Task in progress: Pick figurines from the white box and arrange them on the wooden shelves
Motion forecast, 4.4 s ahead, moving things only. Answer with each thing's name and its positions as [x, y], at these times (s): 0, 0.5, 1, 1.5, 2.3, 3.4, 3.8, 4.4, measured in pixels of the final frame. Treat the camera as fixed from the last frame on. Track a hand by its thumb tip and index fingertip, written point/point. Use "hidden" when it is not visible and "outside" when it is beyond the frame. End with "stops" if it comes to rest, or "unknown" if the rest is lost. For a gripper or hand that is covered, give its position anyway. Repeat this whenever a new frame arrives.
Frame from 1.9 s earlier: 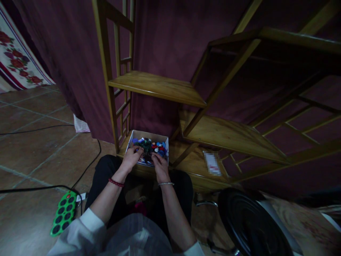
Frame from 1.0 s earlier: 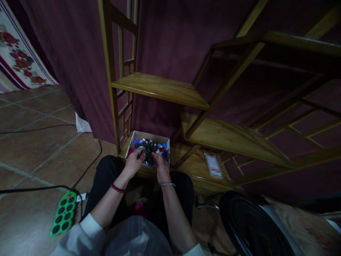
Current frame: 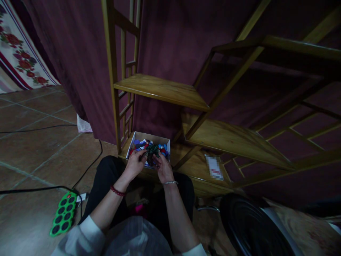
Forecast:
green caped figurine: [151, 153] [151, 153] [151, 153] [152, 153] [150, 153] [152, 151] [154, 153] [162, 157]
left hand: [146, 157]/[148, 151] [148, 156]/[148, 153] [146, 155]/[146, 146] [149, 153]/[147, 147] [147, 150]/[145, 147] [149, 150]/[148, 145] [150, 151]/[149, 146] [158, 156]/[157, 150]
right hand: [159, 153]/[158, 154] [158, 153]/[158, 154] [157, 153]/[156, 154] [158, 154]/[157, 152] [156, 155]/[155, 151] [155, 158]/[156, 153] [157, 161]/[158, 155] [164, 167]/[166, 161]

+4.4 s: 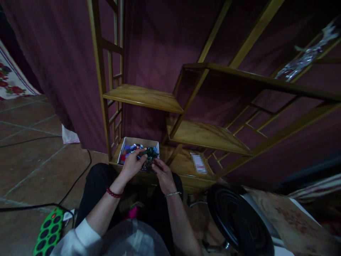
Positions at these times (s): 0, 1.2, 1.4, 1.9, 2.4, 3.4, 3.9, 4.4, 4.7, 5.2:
green caped figurine: [151, 156] [173, 160] [179, 158] [193, 155] [206, 151] [228, 137] [235, 133] [245, 127] [253, 122] [272, 118]
left hand: [146, 156]/[146, 151] [169, 158]/[172, 152] [175, 157]/[178, 151] [190, 153]/[193, 147] [203, 149]/[206, 142] [223, 134]/[227, 127] [232, 128]/[236, 123] [240, 121]/[244, 121] [246, 116]/[250, 117] [277, 117]/[278, 110]
right hand: [153, 165]/[154, 159] [177, 169]/[177, 162] [183, 168]/[183, 161] [197, 164]/[196, 158] [210, 160]/[208, 153] [235, 147]/[232, 140] [245, 141]/[239, 135] [255, 134]/[248, 130] [265, 129]/[255, 127] [277, 127]/[272, 123]

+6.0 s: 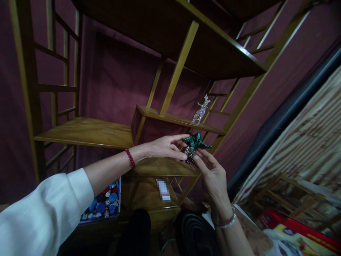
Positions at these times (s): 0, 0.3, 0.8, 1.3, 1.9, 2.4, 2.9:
green caped figurine: [193, 146] [199, 141] [209, 122] [206, 102] [195, 101] [191, 102] [187, 103]
left hand: [187, 160]/[192, 136] [195, 153]/[200, 129] [206, 131]/[213, 109] [208, 107]/[211, 97] unknown
right hand: [195, 157]/[198, 150] [202, 151]/[205, 144] [211, 132]/[214, 125] [205, 110]/[209, 106] [192, 107]/[197, 103] [186, 108]/[191, 104] [182, 107]/[188, 105]

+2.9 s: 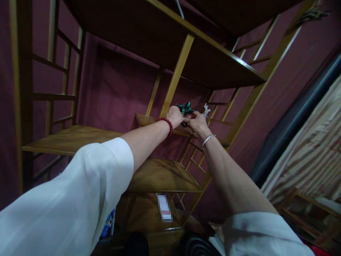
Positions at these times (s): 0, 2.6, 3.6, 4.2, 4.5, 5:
green caped figurine: [185, 112] [178, 114] stops
left hand: [181, 114]/[183, 114] [187, 133]/[180, 134] [184, 153]/[186, 151] [168, 173]/[171, 172] [157, 178]/[162, 176] [132, 191]/[138, 189]
right hand: [180, 116]/[186, 114] [179, 123]/[179, 119] [183, 123]/[186, 119] [190, 137]/[187, 130] [177, 155]/[171, 148] [140, 186]/[133, 181]

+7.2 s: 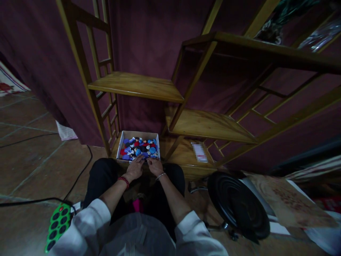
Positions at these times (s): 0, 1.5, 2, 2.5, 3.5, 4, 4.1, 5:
left hand: [141, 169]/[146, 161] [139, 157]/[139, 156] [139, 156]/[138, 154] [138, 157]/[140, 152] [139, 155]/[140, 153] [137, 156]/[139, 153] stops
right hand: [149, 160]/[145, 161] [143, 158]/[144, 155] [143, 156]/[145, 154] [144, 157]/[145, 155] [144, 157]/[145, 152] stops

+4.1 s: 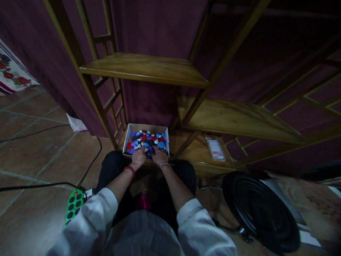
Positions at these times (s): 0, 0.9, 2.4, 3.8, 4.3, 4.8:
right hand: [151, 153]/[152, 146] [152, 154]/[153, 146] [148, 153]/[148, 148] [151, 146]/[151, 145] stops

